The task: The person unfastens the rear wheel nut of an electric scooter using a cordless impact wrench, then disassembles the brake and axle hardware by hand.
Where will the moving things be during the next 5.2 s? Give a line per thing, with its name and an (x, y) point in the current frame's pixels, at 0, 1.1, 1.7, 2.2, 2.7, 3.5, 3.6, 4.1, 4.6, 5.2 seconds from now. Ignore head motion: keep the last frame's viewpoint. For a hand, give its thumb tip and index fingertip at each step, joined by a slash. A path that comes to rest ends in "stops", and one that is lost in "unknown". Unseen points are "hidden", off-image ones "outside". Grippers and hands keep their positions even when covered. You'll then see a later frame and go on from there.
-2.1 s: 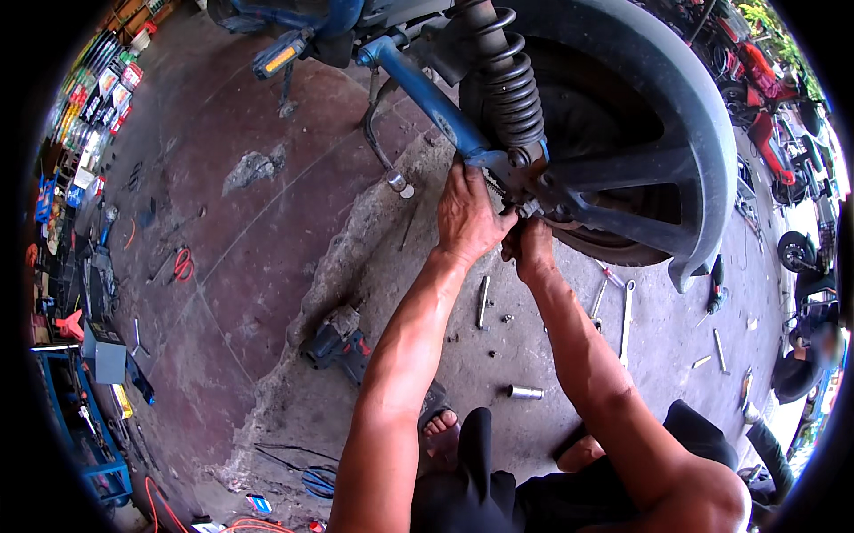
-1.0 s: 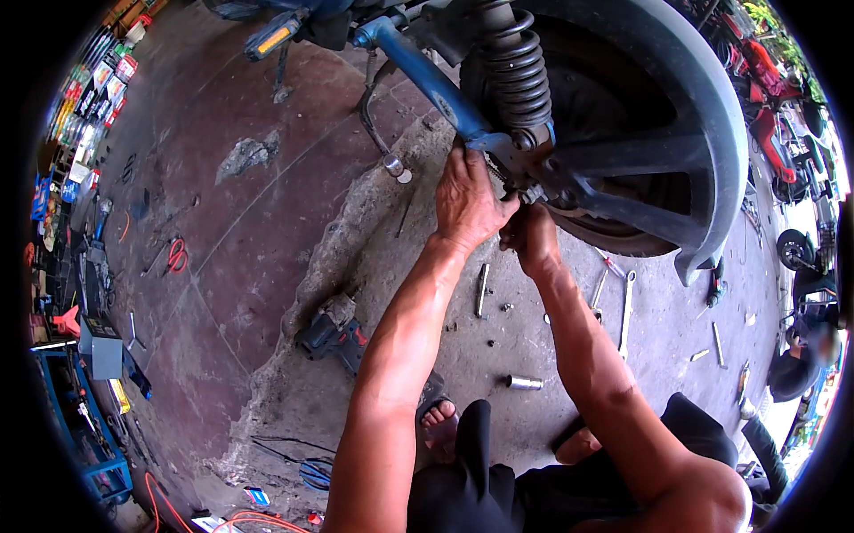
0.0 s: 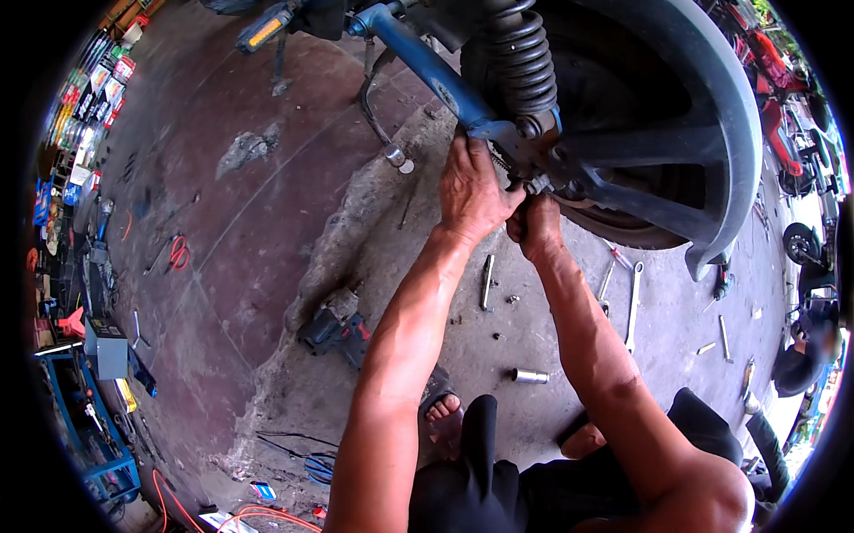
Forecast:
left hand: (520, 179)/(475, 125) (524, 184)/(481, 132) (523, 183)/(484, 131) (520, 178)/(485, 129) (518, 178)/(484, 131) (518, 177)/(484, 130) (517, 178)/(483, 131) (516, 180)/(483, 128) (518, 178)/(483, 126) (498, 180)/(455, 126)

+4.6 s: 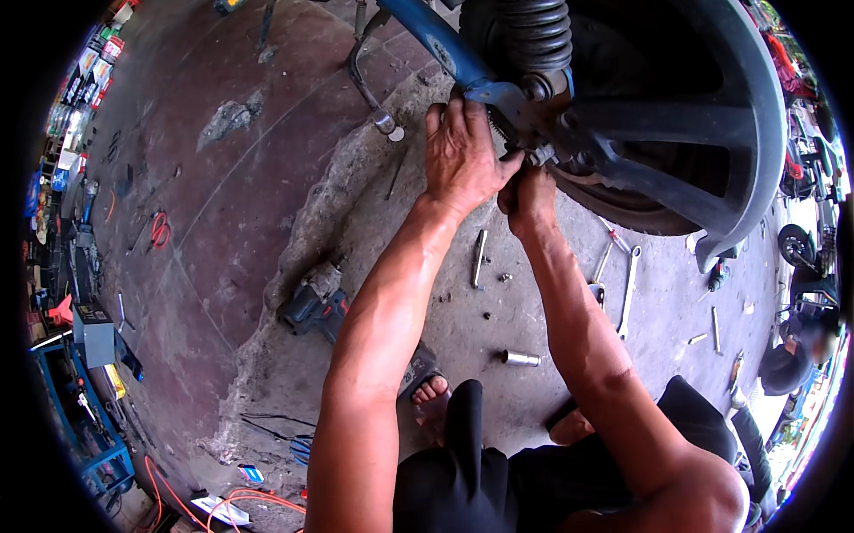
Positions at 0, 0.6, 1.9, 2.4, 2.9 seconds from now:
left hand: (513, 149)/(477, 91) (491, 150)/(445, 90) (409, 203)/(388, 181) (448, 191)/(429, 172) (408, 229)/(388, 208)
right hand: (530, 142)/(507, 159) (516, 158)/(510, 167) (556, 182)/(554, 169) (543, 176)/(527, 178) (529, 153)/(519, 162)

